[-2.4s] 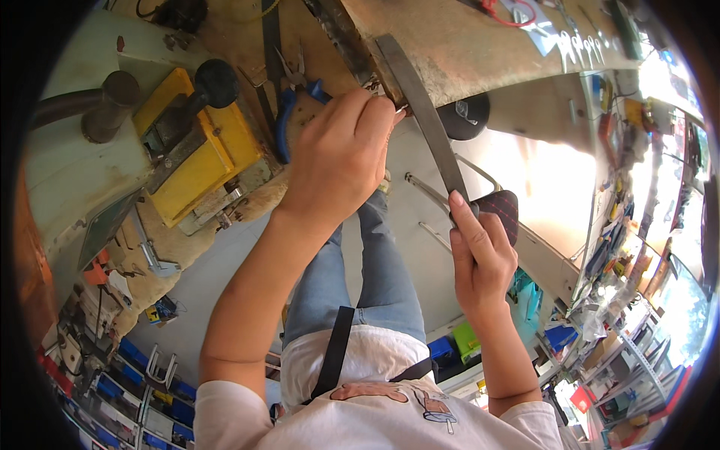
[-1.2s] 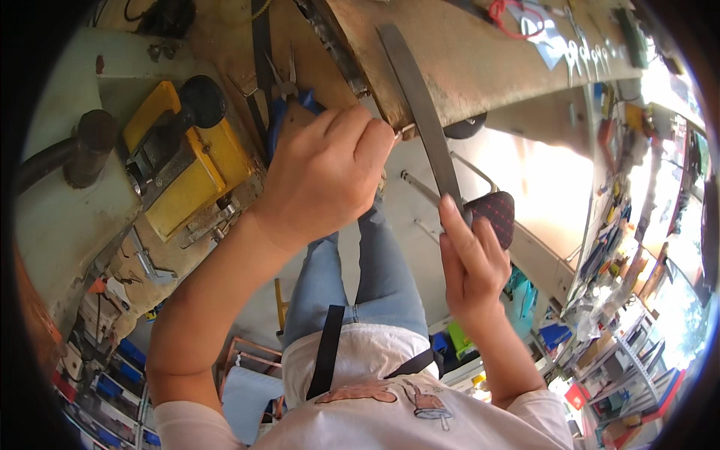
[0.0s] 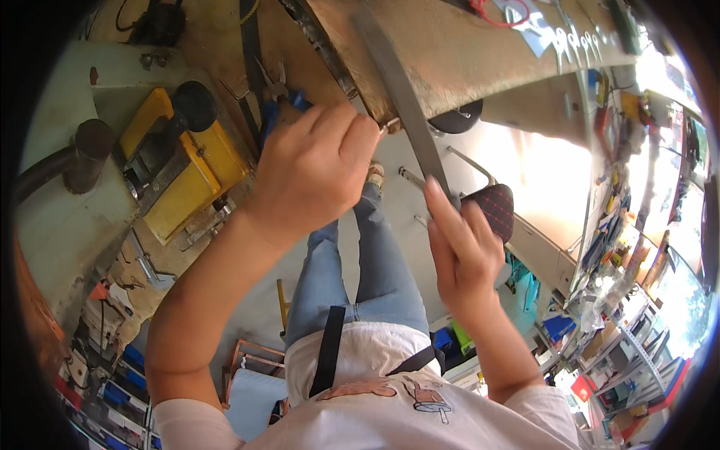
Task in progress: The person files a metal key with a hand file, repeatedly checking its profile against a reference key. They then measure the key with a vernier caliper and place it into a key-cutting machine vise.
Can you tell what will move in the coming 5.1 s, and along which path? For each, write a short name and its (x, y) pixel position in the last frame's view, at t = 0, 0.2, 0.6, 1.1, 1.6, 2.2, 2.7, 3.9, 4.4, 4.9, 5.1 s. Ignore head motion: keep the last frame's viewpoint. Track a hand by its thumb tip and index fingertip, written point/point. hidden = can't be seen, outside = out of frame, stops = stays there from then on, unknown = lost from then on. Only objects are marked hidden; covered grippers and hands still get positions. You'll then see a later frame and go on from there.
flat hand file with black and orange handle: (419, 133) (425, 137) (457, 117) (431, 127) (390, 75) (391, 77) (423, 126) (409, 126) (428, 144) (404, 94) (411, 108)
plain round-headed metal key: (385, 129) (388, 128) (391, 126) stops
right hand: (436, 221)/(429, 178) (432, 223)/(429, 180) (450, 206)/(462, 156) (436, 200)/(436, 149) (412, 163)/(405, 101) (416, 167)/(407, 107) (418, 193)/(417, 137) (413, 199)/(414, 142) (415, 194)/(418, 138) (411, 189)/(414, 129) (413, 186)/(411, 128)

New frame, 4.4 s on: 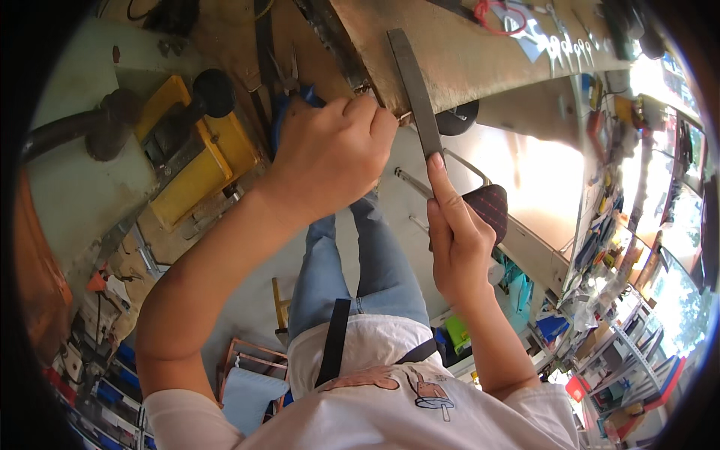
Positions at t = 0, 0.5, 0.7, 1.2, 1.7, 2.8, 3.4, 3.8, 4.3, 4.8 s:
flat hand file with black and orange handle: (430, 137) (409, 91) (414, 104) (439, 156) (408, 98) (410, 105) (530, 189) (523, 218) (581, 254) (590, 244)
plain round-headed metal key: (401, 118) (399, 119) (400, 120) (400, 112) (400, 117) (394, 115) (481, 174) (504, 217) (522, 290) (532, 289)
left hand: (366, 133)/(367, 131) (368, 137)/(372, 132) (366, 136)/(372, 131) (371, 125)/(368, 129) (367, 132)/(372, 126) (365, 138)/(371, 131) (480, 190)/(465, 236) (514, 245)/(488, 265) (501, 269)/(528, 260) (530, 297)/(509, 303)
right hand: (416, 184)/(422, 131) (413, 179)/(417, 123) (415, 177)/(415, 122) (437, 221)/(442, 175) (419, 180)/(415, 131) (421, 186)/(420, 136) (505, 279)/(520, 215) (500, 313)/(520, 238) (548, 286)/(543, 257) (564, 265)/(557, 217)

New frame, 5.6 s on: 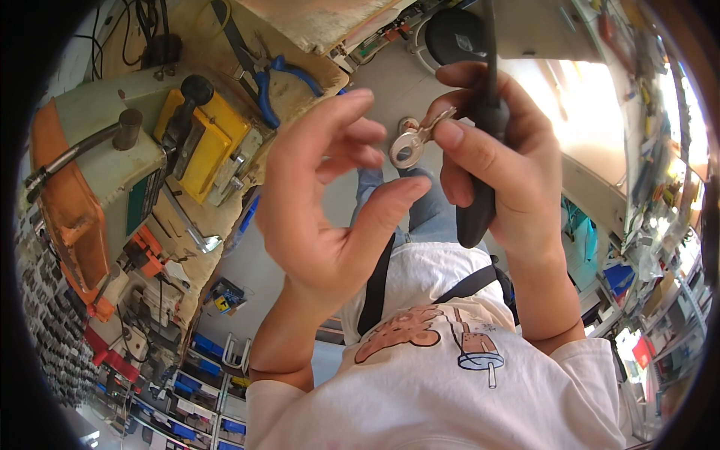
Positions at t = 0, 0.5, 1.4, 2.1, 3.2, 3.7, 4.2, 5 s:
flat hand file with black and orange handle: (492, 77) (380, 21) (347, 57) (311, 45) (320, 39) (317, 34) (351, 63) (408, 74)
plain round-headed metal key: (422, 136) (336, 74) (329, 53) (333, 55) (333, 56) (330, 57) (331, 56) (332, 51)
left hand: (401, 154)/(381, 121) (332, 87)/(321, 77) (323, 61)/(312, 59) (320, 75)/(315, 66) (320, 75)/(312, 80) stops
right hand: (438, 126)/(435, 73) (390, 78)/(390, 54) (412, 122)/(392, 77) (393, 108)/(358, 63) (391, 110)/(359, 65) (390, 104)/(357, 61) (402, 125)/(373, 78) (448, 153)/(432, 105)

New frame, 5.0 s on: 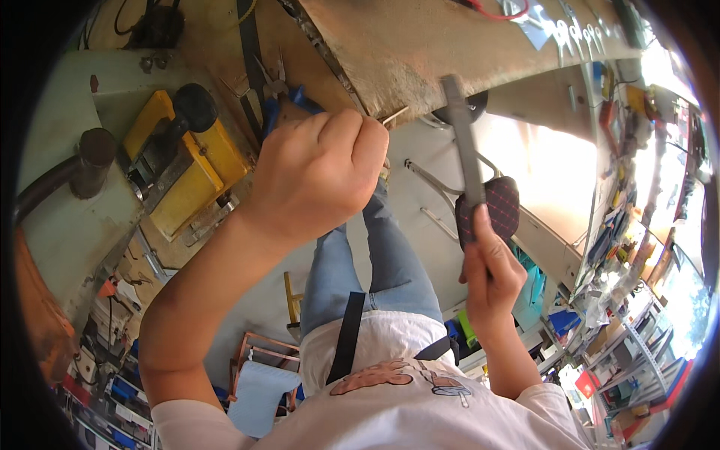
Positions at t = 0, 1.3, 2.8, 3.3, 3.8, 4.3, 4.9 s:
flat hand file with black and orange handle: (474, 186) (520, 192) outside outside stops
plain round-headed metal key: (389, 118) (376, 145) hidden (555, 57) (637, 101) (638, 103) (540, 19)
left hand: (362, 142)/(355, 150) (378, 162)/(355, 170) (401, 27)/outside (515, 71)/(527, 30) (643, 117)/(624, 128) (642, 121)/(629, 135) (556, 37)/(538, 46)
right hand: (461, 245)/(467, 204) (485, 237)/(511, 186) (454, 79)/(464, 46) (591, 45)/(562, 49) (655, 82)/(626, 78) (651, 81)/(628, 82) (572, 42)/(564, 37)

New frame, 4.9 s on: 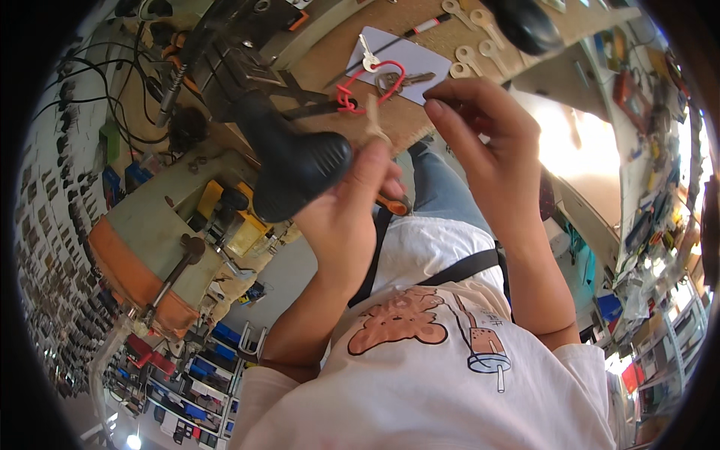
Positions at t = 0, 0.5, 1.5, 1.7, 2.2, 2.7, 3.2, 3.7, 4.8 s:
plain round-headed metal key: (374, 121) (319, 82) (357, 55) (387, 59) (421, 84) (461, 109) (485, 135) (487, 154) (532, 173)
reference key with red loop: (369, 57) (365, 61) (400, 64) (412, 74) (443, 97) (476, 118) (502, 140) (499, 151) (529, 181)
left hand: (378, 143)/(379, 147) (322, 89)/(330, 98) (364, 67)/(362, 70) (391, 78)/(391, 79) (427, 112)/(422, 99) (458, 134)/(459, 130) (474, 157)/(464, 146) (481, 177)/(468, 168) (515, 188)/(510, 162)
right hand: (429, 108)/(430, 98) (373, 71)/(382, 48) (405, 66)/(396, 50) (421, 77)/(409, 54) (451, 115)/(442, 81) (487, 128)/(472, 102) (504, 144)/(495, 110) (500, 154)/(480, 138) (535, 189)/(527, 163)

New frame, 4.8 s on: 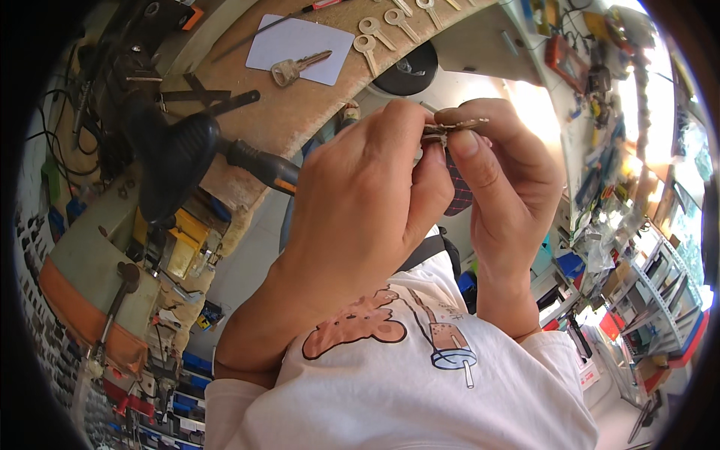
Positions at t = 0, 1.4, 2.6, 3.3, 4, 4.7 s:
plain round-headed metal key: (450, 128) (449, 152) (450, 180) (445, 167) (414, 145) (389, 135)
reference key with red loop: (446, 134) (445, 158) (447, 186) (440, 173) (378, 145) (362, 139)
left hand: (433, 147)/(424, 122) (420, 170)/(431, 120) (408, 193)/(443, 135) (407, 194)/(427, 138) (388, 157)/(376, 128) (373, 158)/(359, 129)
right hand: (455, 143)/(442, 118) (464, 161)/(471, 129) (457, 191)/(462, 152) (466, 178)/(452, 138) (448, 136)/(414, 94) (418, 138)/(391, 112)

